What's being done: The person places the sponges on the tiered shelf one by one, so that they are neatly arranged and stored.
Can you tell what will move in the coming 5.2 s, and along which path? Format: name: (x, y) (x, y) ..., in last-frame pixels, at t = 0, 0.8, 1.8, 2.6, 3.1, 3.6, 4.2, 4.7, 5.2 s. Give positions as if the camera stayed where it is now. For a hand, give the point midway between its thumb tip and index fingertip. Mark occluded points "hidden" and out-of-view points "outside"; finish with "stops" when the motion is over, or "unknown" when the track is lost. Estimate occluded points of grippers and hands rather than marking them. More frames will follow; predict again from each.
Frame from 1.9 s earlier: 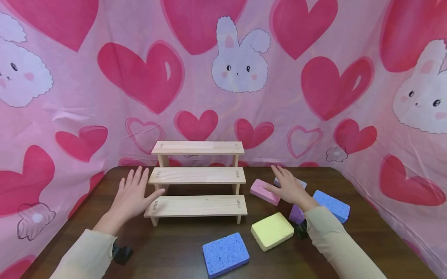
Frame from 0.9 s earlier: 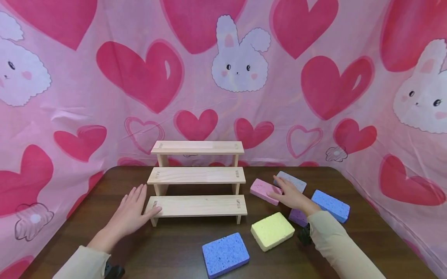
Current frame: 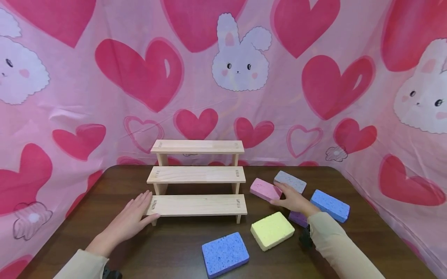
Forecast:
pink sponge: (266, 191) (266, 190) (270, 187) (276, 164) (274, 153) (265, 144) (244, 139) (227, 140) (211, 141)
right hand: (273, 193) (273, 197) (279, 192) (287, 171) (285, 158) (275, 149) (254, 144) (236, 146) (219, 146)

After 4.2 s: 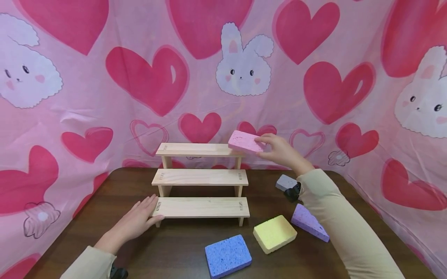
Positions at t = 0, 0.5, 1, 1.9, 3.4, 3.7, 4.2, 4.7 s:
pink sponge: (247, 142) (230, 143) (215, 144) (194, 145) (188, 146) stops
right hand: (256, 147) (239, 148) (222, 148) (200, 148) (194, 148) stops

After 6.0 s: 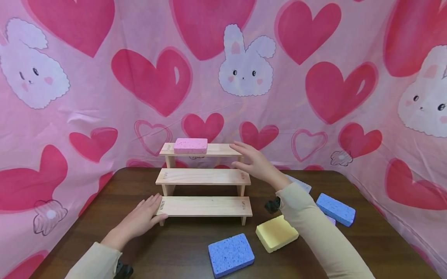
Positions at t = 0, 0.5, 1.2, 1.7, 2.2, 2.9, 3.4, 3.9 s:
right hand: (231, 157) (249, 163) (281, 168) (295, 175) (299, 184) (299, 194) stops

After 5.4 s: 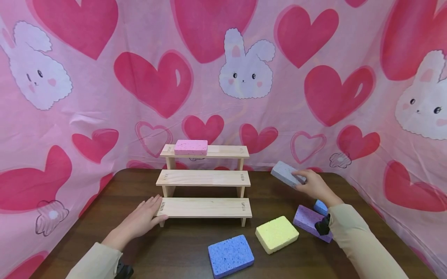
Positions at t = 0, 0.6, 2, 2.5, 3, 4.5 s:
gray sponge: (288, 174) (280, 165) (251, 149) (244, 147) (236, 147) (227, 147)
right hand: (296, 181) (288, 171) (257, 155) (249, 153) (242, 153) (233, 150)

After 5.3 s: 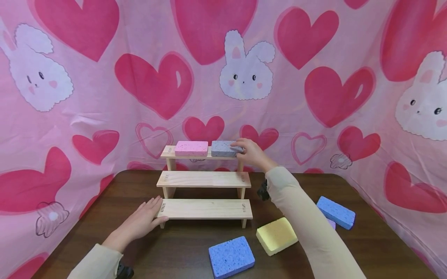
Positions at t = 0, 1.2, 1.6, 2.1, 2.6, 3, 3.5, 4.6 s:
purple sponge: (331, 225) (331, 225) (331, 225) (331, 225) (331, 225) (331, 225) (331, 225) (315, 225)
right hand: (233, 150) (251, 162) (258, 173) (272, 190) (289, 200) (302, 207) (314, 217) (319, 231)

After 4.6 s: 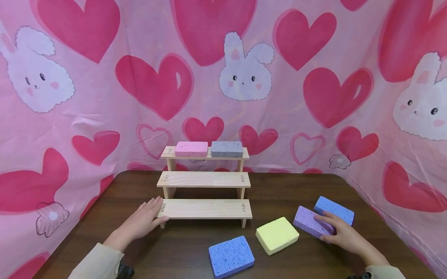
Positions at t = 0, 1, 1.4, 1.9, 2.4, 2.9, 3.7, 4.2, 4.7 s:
purple sponge: (314, 224) (314, 224) (313, 217) (309, 204) (298, 195) (283, 189) (265, 181) (256, 179) (245, 176)
right hand: (318, 231) (320, 230) (320, 224) (317, 212) (306, 202) (291, 197) (273, 188) (263, 184) (251, 182)

